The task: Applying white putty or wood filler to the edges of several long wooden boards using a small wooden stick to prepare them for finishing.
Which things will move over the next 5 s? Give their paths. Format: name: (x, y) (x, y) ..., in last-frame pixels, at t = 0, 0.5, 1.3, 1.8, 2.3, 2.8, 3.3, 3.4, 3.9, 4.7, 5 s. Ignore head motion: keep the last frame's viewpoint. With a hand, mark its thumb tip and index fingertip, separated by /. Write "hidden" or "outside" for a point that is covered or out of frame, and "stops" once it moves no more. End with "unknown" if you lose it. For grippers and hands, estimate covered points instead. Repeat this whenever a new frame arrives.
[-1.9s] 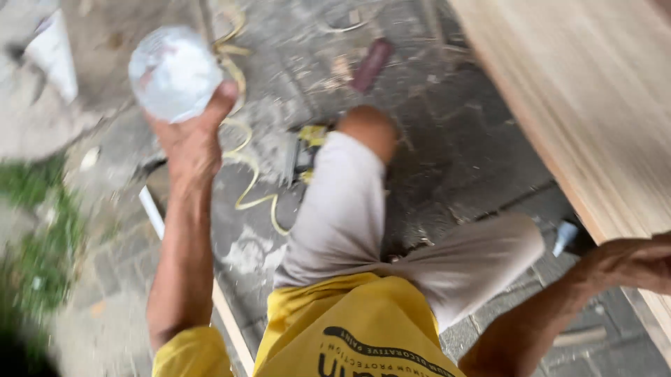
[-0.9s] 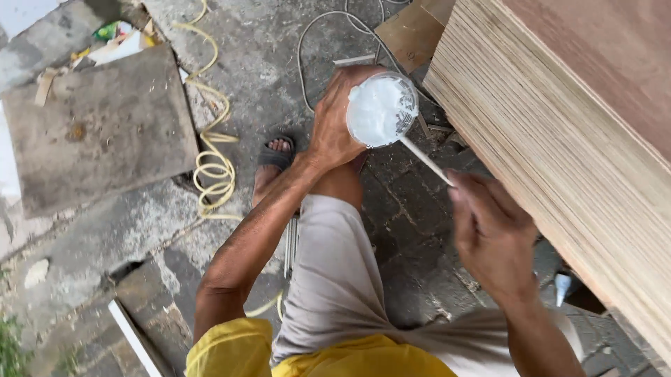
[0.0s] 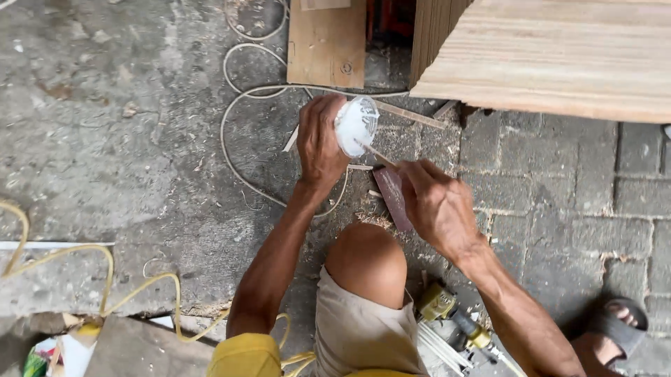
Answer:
clear plastic tub of white putty: (356, 127) (346, 131) (415, 193) (449, 172) (418, 168) (432, 175) (417, 172) (411, 171) (408, 178) (391, 190) (386, 195)
small flat wooden stick: (381, 157) (350, 175) outside outside outside outside outside outside outside outside outside
left hand: (366, 123)/(343, 96) (350, 123)/(334, 104) (440, 228)/(442, 169) (463, 202)/(452, 151) (425, 197)/(412, 143) (441, 208)/(433, 146) (422, 209)/(413, 140) (417, 208)/(406, 141) (422, 215)/(410, 155) (409, 222)/(397, 158) (395, 231)/(386, 163)
right hand: (411, 175)/(397, 169) (364, 187)/(354, 187) outside outside outside outside outside outside outside outside outside

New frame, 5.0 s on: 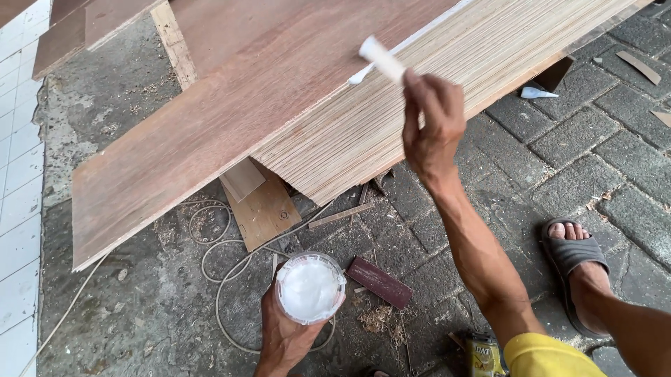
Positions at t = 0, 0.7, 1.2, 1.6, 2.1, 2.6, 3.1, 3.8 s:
clear plastic tub of white putty: (310, 288) (305, 298) (301, 317) (304, 338) (288, 354) (285, 348) (296, 332) (249, 290)
small flat wooden stick: (390, 66) (376, 83) (301, 140) (256, 191) (268, 167) (257, 161) (260, 181) (276, 293)
left hand: (334, 311)/(297, 265) (328, 324)/(284, 275) (331, 339)/(285, 290) (331, 362)/(283, 304) (315, 376)/(264, 320) (312, 368)/(260, 317) (321, 354)/(270, 303) (268, 281)/(216, 281)
right hand: (411, 87)/(414, 74) (385, 114)/(388, 99) (322, 155)/(322, 145) (280, 199)/(270, 188) (283, 183)/(277, 175) (272, 185)/(273, 177) (276, 187)/(271, 179) (308, 291)/(298, 292)

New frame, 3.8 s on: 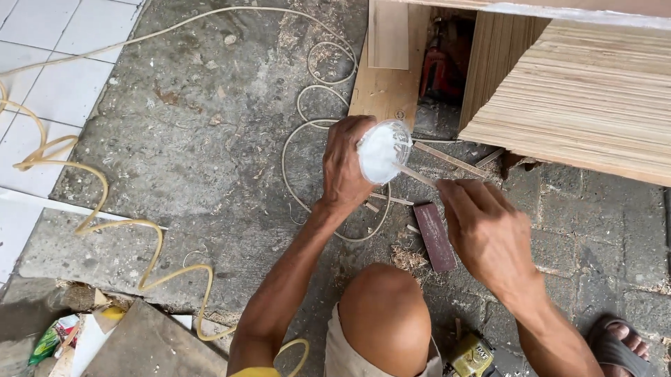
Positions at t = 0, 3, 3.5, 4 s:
clear plastic tub of white putty: (384, 151) hidden hidden (378, 232)
small flat wooden stick: (417, 176) (426, 37) (467, 20) outside
right hand: (451, 199)/(440, 192) (441, 64)/(443, 50) (461, 51)/(466, 37) (431, 26)/(437, 13)

